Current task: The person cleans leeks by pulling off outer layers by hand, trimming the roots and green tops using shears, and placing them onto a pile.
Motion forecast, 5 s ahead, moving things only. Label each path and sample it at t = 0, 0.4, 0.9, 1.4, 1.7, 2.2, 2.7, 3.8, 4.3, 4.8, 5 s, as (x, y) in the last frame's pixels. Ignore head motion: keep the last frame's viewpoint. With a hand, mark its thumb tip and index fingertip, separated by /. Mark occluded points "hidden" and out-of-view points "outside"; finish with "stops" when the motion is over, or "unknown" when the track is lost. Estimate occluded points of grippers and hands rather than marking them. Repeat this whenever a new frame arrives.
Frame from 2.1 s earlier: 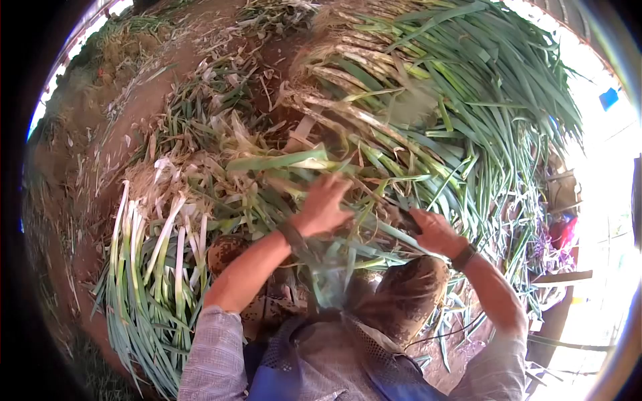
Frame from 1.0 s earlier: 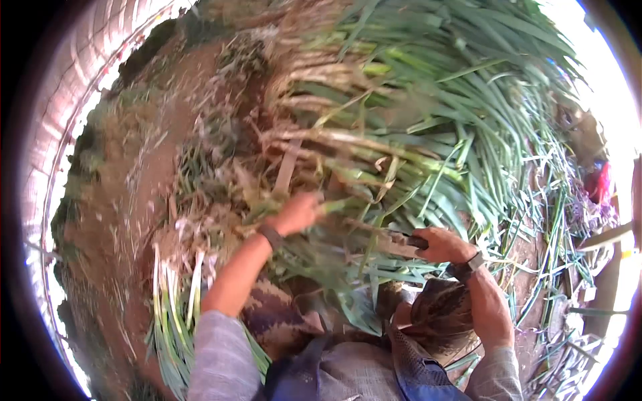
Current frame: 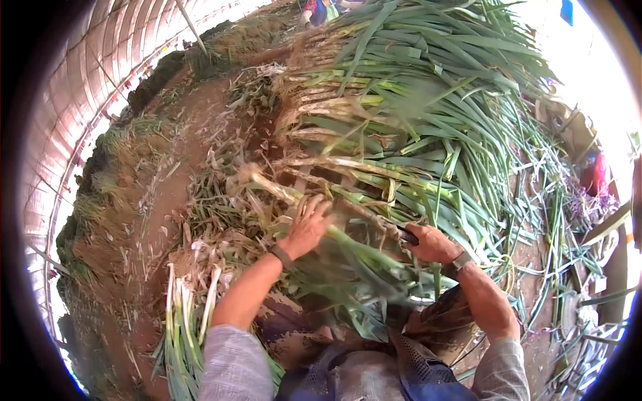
air nozzle tool with yellow hose: (393, 231) (386, 246) (357, 222) (338, 214) (326, 218) (323, 218) (328, 217) (381, 218) (398, 207) (395, 199) (387, 193)
thick leek with bushy roots: (336, 236) (336, 230) (327, 214) (315, 213) (314, 220) (316, 231) (324, 243) (98, 246) hidden hidden hidden
left hand: (323, 222)/(333, 216) (317, 219)/(317, 223) (303, 193)/(304, 189) (301, 196)/(301, 194) (302, 207)/(304, 204) (305, 209)/(311, 211) (309, 224)/(315, 222) (86, 178)/(85, 185) (289, 198)/(289, 201) (331, 180)/(333, 184) (333, 181)/(334, 184)
right hand: (408, 242)/(407, 229) (397, 254)/(400, 244) (363, 232)/(366, 218) (343, 225)/(343, 207) (332, 229)/(333, 212) (335, 223)/(328, 209) (336, 227)/(334, 211) (391, 226)/(395, 219) (412, 212)/(410, 206) (407, 206)/(407, 198) (399, 200)/(398, 193)

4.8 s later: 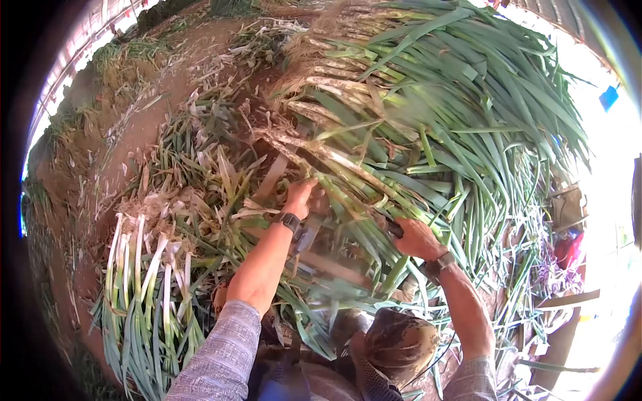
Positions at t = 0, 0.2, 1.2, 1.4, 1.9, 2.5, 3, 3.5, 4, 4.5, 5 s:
air nozzle tool with yellow hose: (385, 223) (379, 213) (388, 248) (380, 246) (366, 233) (363, 226) (391, 248) (366, 273) (357, 263) (361, 258) (358, 263)
leek with long green leaves: (336, 192) (338, 192) (341, 223) (346, 235) (340, 225) (343, 235) (301, 223) (68, 198) (98, 269) hidden hidden
large clump of leek peelings: hidden hidden hidden hidden hidden hidden hidden (275, 303) (275, 303) (270, 263) (266, 241)
left hand: (318, 174)/(319, 179) (319, 175)/(319, 179) (341, 225)/(345, 228) (355, 244)/(357, 245) (305, 196)/(308, 197) (304, 195)/(311, 194) (252, 160)/(263, 158) unknown
right hand: (396, 235)/(397, 225) (390, 226)/(390, 216) (400, 258)/(399, 248) (391, 255)/(389, 243) (374, 242)/(372, 228) (373, 238)/(365, 216) (399, 262)/(396, 245) (383, 287)/(379, 269) (364, 282)/(366, 262) (366, 275)/(369, 256) (362, 279)/(367, 265)

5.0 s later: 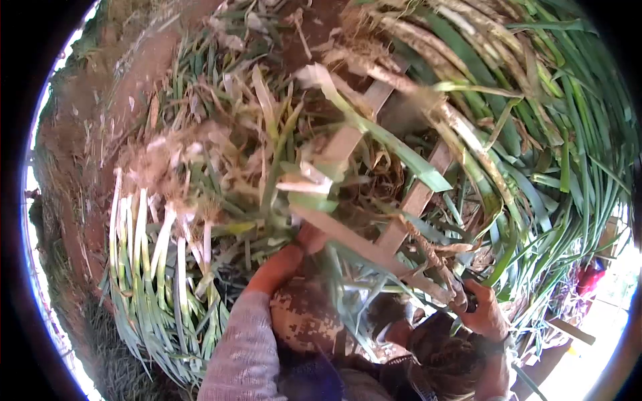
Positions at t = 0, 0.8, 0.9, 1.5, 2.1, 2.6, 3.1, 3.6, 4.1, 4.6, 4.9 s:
air nozzle tool with yellow hose: (448, 281) (461, 270) (466, 274) (496, 274) (490, 281) (495, 270) (500, 291) (498, 365) (460, 360) (456, 363) (437, 372)
large clump of leek peelings: (316, 206) (186, 40) (177, 54) hidden hidden hidden hidden hidden hidden hidden hidden
handful of leek leaf scraps: hidden hidden hidden (410, 266) (368, 299) (232, 155) hidden hidden hidden hidden hidden
few thin leek leaves: hidden hidden hidden hidden hidden hidden hidden hidden (428, 307) (505, 342) (527, 368)
left hand: (326, 237)/(332, 224) (178, 9)/outside (257, 148)/(250, 126) (380, 233)/(387, 218) (347, 292)/(361, 283) (169, 107)/(180, 77) (392, 363)/(400, 344) (412, 315)/(414, 309) (407, 307)/(418, 302) (493, 337)/(493, 332) (529, 367)/(530, 360)
right hand: (451, 305)/(458, 285) (458, 299)/(467, 274) (459, 301)/(473, 273) (485, 296)/(489, 276) (480, 303)/(490, 273) (488, 297)/(494, 281) (501, 310)/(507, 296) (488, 375)/(491, 369) (449, 368)/(448, 367) (443, 368)/(441, 368) (427, 380)/(425, 381)

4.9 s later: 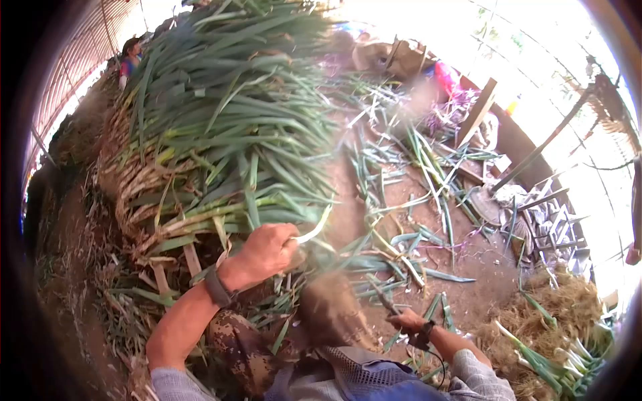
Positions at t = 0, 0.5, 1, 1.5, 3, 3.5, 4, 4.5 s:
air nozzle tool with yellow hose: (386, 303) (423, 305) (351, 242) (231, 152) (141, 61) (143, 68) (146, 79) (119, 64)
few thin leek leaves: (311, 233) (434, 164) hidden hidden hidden hidden hidden hidden
left hand: (296, 234)/(297, 230) (430, 186)/(418, 157) (310, 299)/(312, 281) (150, 201)/(145, 197) (152, 62)/(150, 65) (154, 70)/(150, 73) (155, 82)/(152, 84) (129, 60)/(129, 62)
right hand: (388, 316)/(392, 318) (419, 324)/(420, 324) (370, 255)/(375, 243) (242, 155)/(246, 145) (151, 37)/(156, 27) (154, 68)/(160, 60) (154, 66)/(157, 61) (162, 73)/(159, 66)

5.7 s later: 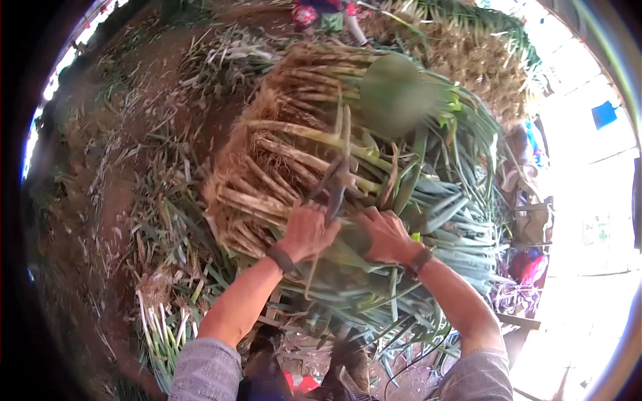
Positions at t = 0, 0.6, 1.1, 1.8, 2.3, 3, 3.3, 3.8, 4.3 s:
air nozzle tool with yellow hose: (339, 178) (299, 236) (304, 240) (298, 288) (301, 286) (295, 296) (293, 316) (304, 345) (316, 342)
bundle of unpeeled leeks: (361, 195) (361, 195) (318, 209) (324, 228) (327, 250) (320, 266) (319, 286) (299, 310) (307, 298)
left hand: (334, 218)/(323, 217) (309, 266)/(305, 251) (307, 266)/(302, 248) (301, 304)/(301, 292) (304, 306)/(300, 292) (299, 318)/(296, 304) (295, 336)/(297, 326) (295, 356)/(288, 346) (301, 347)/(304, 345)
right hand: (365, 243)/(360, 213) (325, 237)/(324, 211) (329, 160)/(347, 125) (332, 189)/(342, 148) (348, 193)/(356, 163) (331, 221)/(339, 187) (324, 261)/(325, 232) (305, 317)/(305, 298) (317, 321)/(318, 298)

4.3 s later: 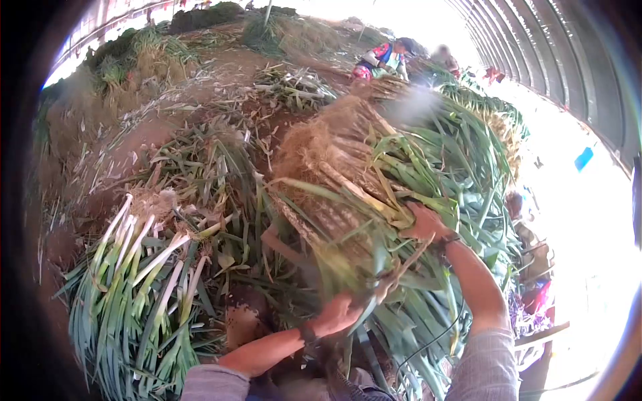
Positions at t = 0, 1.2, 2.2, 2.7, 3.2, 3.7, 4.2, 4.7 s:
air nozzle tool with yellow hose: (381, 288) (384, 283) (274, 269) (250, 224) (295, 301) (204, 206) (188, 185) (133, 175)
bundle of unpeeled leeks: (376, 231) (401, 243) stops
left hand: (356, 301)/(360, 299) (372, 300)/(371, 297) (322, 281)/(322, 297) (290, 248)/(322, 322) (306, 307)/(311, 374) outside (225, 168)/(226, 203) (170, 169)/(166, 189)
right hand: (401, 232)/(407, 199) (425, 322)/(446, 288) (346, 325)/(352, 308) (412, 275)/(414, 277) (382, 319)/(384, 299) (383, 303)/(393, 287) (411, 354)/(407, 343) (388, 361)/(384, 359)

